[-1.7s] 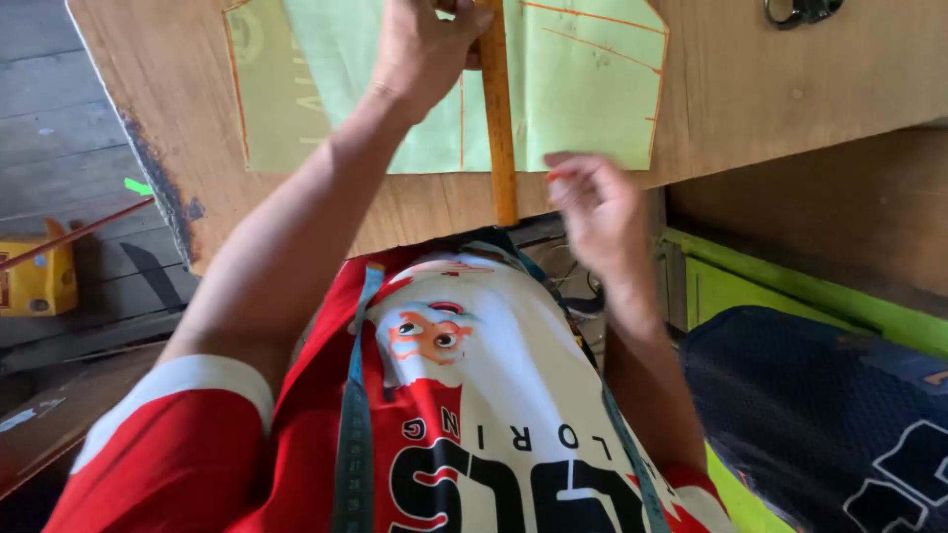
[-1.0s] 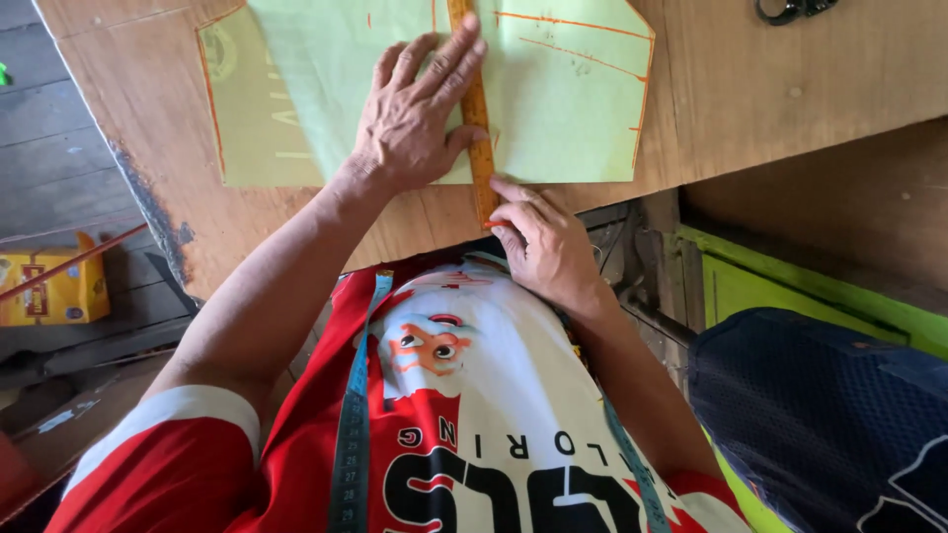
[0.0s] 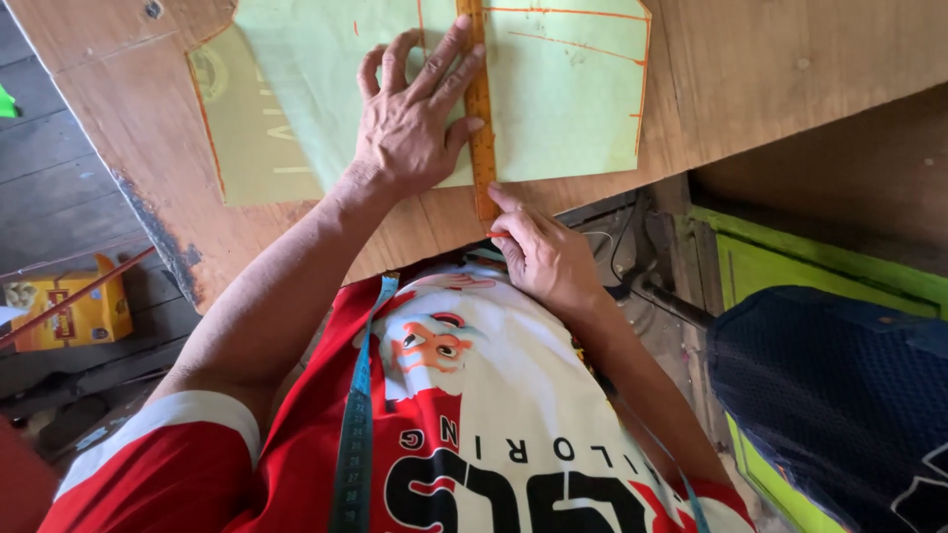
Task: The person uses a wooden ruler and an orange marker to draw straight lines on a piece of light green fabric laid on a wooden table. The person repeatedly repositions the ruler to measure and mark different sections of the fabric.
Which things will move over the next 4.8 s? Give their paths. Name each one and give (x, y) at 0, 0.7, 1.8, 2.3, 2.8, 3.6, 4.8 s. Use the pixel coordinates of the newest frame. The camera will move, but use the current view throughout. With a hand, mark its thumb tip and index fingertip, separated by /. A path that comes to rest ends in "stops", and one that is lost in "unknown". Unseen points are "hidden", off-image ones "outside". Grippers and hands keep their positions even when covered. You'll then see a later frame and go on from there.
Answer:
wooden ruler: (477, 92) (475, 86) (477, 83) (471, 77) (474, 75) (474, 71) (469, 51)
orange marking chalk: (496, 234) (501, 234) (531, 175) (509, 208) (496, 223) (501, 173) (498, 117)
right hand: (505, 233)/(502, 235) (509, 236)/(505, 234) (528, 185)/(537, 166) (518, 209)/(514, 207) (509, 216)/(501, 220) (510, 180)/(506, 172) (505, 116)/(499, 131)

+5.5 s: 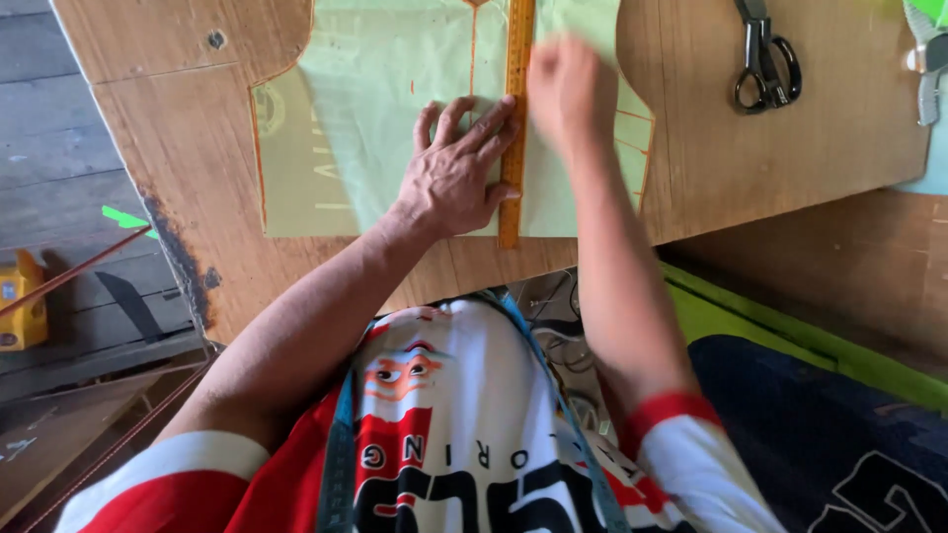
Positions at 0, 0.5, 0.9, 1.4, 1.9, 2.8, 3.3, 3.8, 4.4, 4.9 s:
wooden ruler: (515, 118) (497, 134) (392, 144) (391, 153) (395, 155) (395, 146) (395, 140) (395, 133) (397, 122) (388, 94)
orange marking chalk: (539, 206) (547, 227) (504, 223) (427, 232) (415, 236) (413, 238) (417, 236) (412, 237) (411, 236) (451, 253)
left hand: (515, 194)/(514, 121) (500, 191)/(509, 135) (390, 206)/(402, 134) (401, 210)/(396, 127) (402, 209)/(399, 128) (404, 209)/(399, 128) (404, 195)/(396, 114) (406, 195)/(398, 114) (403, 194)/(399, 112) (395, 194)/(390, 110)
right hand: (552, 51)/(551, 79) (551, 231)/(552, 225) (509, 227)/(512, 222) (430, 237)/(438, 223) (420, 243)/(420, 244) (419, 247)/(418, 248) (419, 244)/(423, 240) (416, 244)/(415, 244) (420, 241)/(415, 236) outside

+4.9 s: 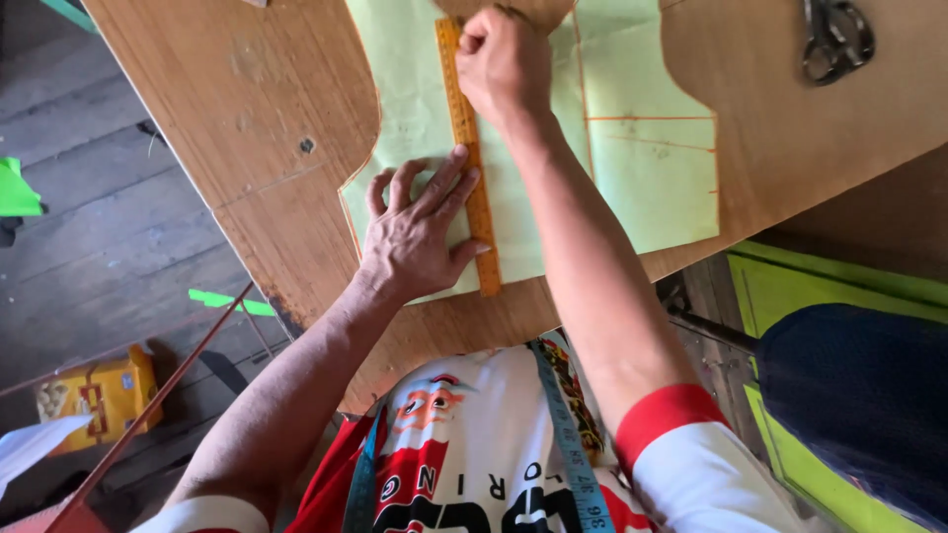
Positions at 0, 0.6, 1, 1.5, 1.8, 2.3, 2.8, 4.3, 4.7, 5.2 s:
wooden ruler: (467, 155) (474, 174) (470, 168) (426, 142) (409, 158) (382, 183) (433, 176) (421, 162) (413, 175) (415, 174)
orange marking chalk: (550, 290) (605, 303) (645, 312) (757, 248) (793, 218) (765, 161) stops
light green vest-shaped fabric piece: (545, 126) (545, 126) (545, 126) (531, 121) (528, 115) (523, 115) (521, 118) (510, 114) stops
left hand: (486, 245)/(471, 171) (488, 255)/(476, 180) (492, 227)/(469, 167) (450, 204)/(415, 153) (409, 186)/(383, 184) (375, 207)/(371, 186) (432, 206)/(426, 185) (421, 183)/(421, 149) (427, 190)/(418, 153) (428, 192)/(421, 154)
right hand: (471, 48)/(465, 56) (475, 59)/(471, 73) (661, 319)/(655, 301) (779, 248)/(765, 238) (805, 214)/(796, 214) (780, 151)/(775, 150) (782, 147)/(779, 148) (773, 154)/(770, 155) stops

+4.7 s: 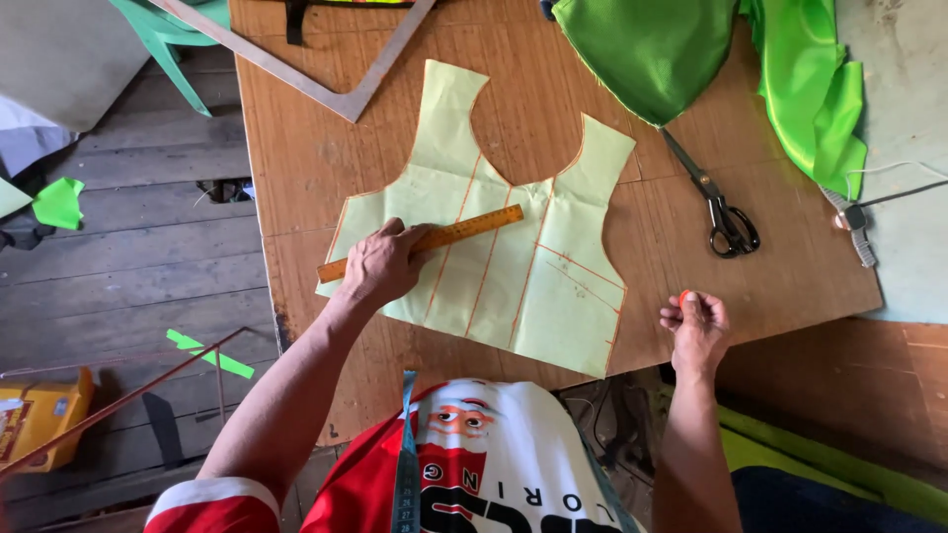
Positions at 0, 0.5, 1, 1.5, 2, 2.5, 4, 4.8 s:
wooden ruler: (422, 243) (423, 243) (419, 239) (363, 100) (402, 118) (405, 132) (446, 277) (473, 282)
orange marking chalk: (684, 298) (685, 295) (685, 296) (683, 295) (683, 295) (685, 296) (674, 294) (661, 296)
left hand: (429, 255)/(430, 229) (429, 257)/(431, 230) (424, 255)/(424, 227) (374, 128)/(356, 105) (407, 144)/(398, 120) (411, 155)/(396, 124) (454, 291)/(452, 257) (494, 298)/(470, 276)
right hand: (689, 294)/(689, 294) (690, 293)/(689, 292) (689, 293)/(690, 293) (690, 289)/(691, 291) (686, 294)/(689, 293) (688, 290)/(692, 290) (675, 294)/(674, 291) (665, 295)/(665, 292)

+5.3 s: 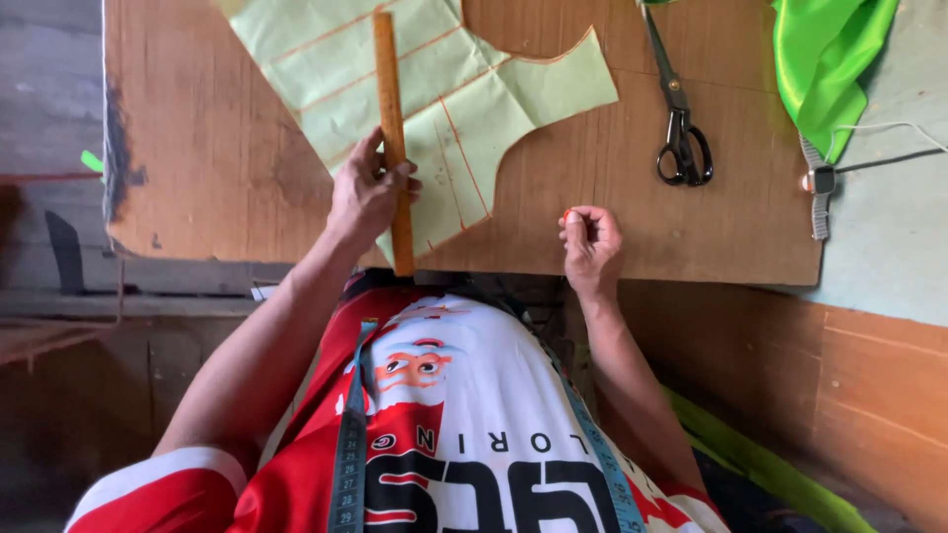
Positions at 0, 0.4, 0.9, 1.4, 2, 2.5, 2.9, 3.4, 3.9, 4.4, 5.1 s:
wooden ruler: (394, 144) (420, 144) (375, 153) (410, 143) (421, 146) (364, 146) (377, 132) (367, 112) (352, 101) (318, 101) (360, 109)
orange marking chalk: (566, 216) (559, 217) (554, 220) (550, 218) (546, 220) stops
light green vest-shaped fabric piece: (425, 47) (442, 63) stops
left hand: (402, 165)/(375, 132) (428, 166)/(393, 122) (386, 172)/(371, 137) (421, 168)/(405, 145) (457, 195)/(421, 135) (355, 184)/(344, 167) (368, 171)/(358, 139) (350, 143)/(350, 126) (352, 123)/(349, 99) (319, 126)/(314, 97) (363, 126)/(360, 107)
right hand: (575, 214)/(571, 213) (567, 216)/(565, 215) (561, 218)/(560, 218) (557, 218)/(555, 216) (554, 221)/(553, 222) (553, 220)/(552, 219) (552, 221)/(552, 220) (550, 224)/(551, 221) stops

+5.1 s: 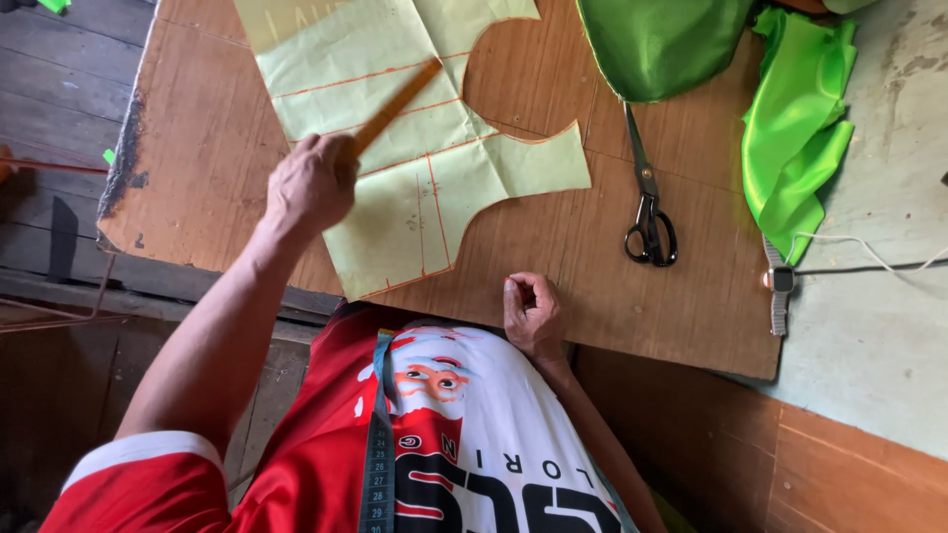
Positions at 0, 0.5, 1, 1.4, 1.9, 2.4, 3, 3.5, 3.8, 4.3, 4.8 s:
wooden ruler: (353, 148) (374, 193) (379, 203) (382, 207) (388, 224) (400, 195) (402, 200) stops
orange marking chalk: (508, 281) (507, 281) (507, 279) (506, 279) (505, 280) (504, 280) (446, 312) (427, 319) (427, 319) (428, 317) (452, 276)
left hand: (352, 163)/(353, 146) (375, 221)/(360, 179) (380, 230)/(380, 200) (376, 238)/(385, 207) (390, 256)/(393, 224) (398, 234)/(412, 202) (411, 242)/(402, 188) stops
right hand: (511, 282)/(512, 280) (512, 282)/(511, 280) (510, 280)/(511, 279) (510, 280)/(510, 279) (508, 280)/(510, 278) (509, 279)/(509, 278) (448, 312)/(446, 312) (428, 316)/(431, 318) (427, 317)/(431, 318) (426, 317)/(428, 315) (454, 285)/(459, 273)

